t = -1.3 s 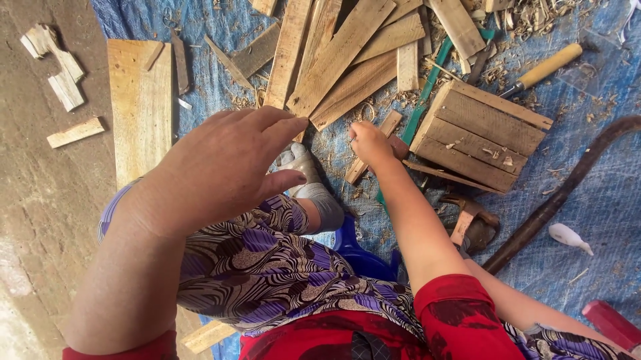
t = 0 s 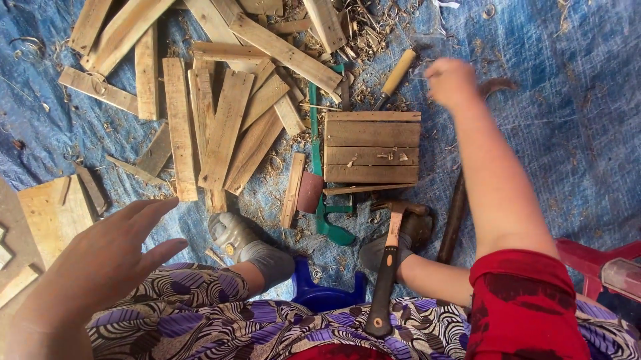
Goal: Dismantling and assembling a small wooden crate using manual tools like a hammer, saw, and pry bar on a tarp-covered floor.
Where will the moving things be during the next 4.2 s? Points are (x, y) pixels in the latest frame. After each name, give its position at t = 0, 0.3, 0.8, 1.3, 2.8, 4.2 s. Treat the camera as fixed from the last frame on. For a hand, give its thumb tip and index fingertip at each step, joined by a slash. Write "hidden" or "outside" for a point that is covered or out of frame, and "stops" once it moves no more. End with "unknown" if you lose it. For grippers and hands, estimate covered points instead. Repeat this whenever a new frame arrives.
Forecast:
short narrow wooden slat: (292, 190) (292, 190) (292, 190) (308, 175) (275, 188) (275, 188)
curled red sandpaper with grey back: (309, 192) (309, 192) (309, 192) (315, 169) (212, 194) (212, 194)
left hand: (183, 242)/(172, 200) (183, 243)/(174, 197) (183, 240)/(170, 193) (179, 237)/(168, 189) (175, 237)/(158, 190) (179, 240)/(161, 192)
right hand: (432, 81)/(426, 74) (476, 48)/(476, 30) (306, 190)/(299, 182) (304, 196)/(301, 191) (293, 168)/(293, 163) (298, 193)/(296, 186)

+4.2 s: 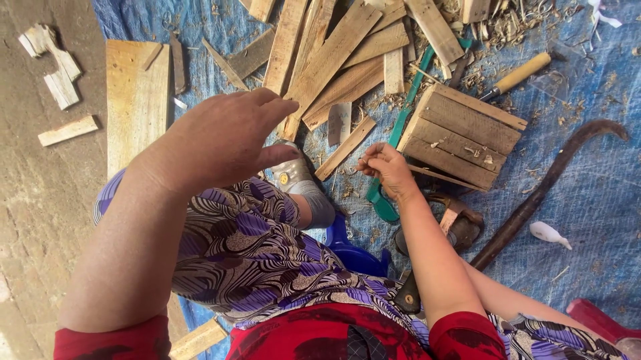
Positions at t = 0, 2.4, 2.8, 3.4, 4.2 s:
wide wooden board: (137, 128) (156, 171) (159, 171) (154, 142) (265, 113)
left hand: (292, 152)/(291, 98) (153, 176)/(113, 182) (166, 182)/(117, 182) (131, 156)/(121, 175) (301, 87)/(266, 96)

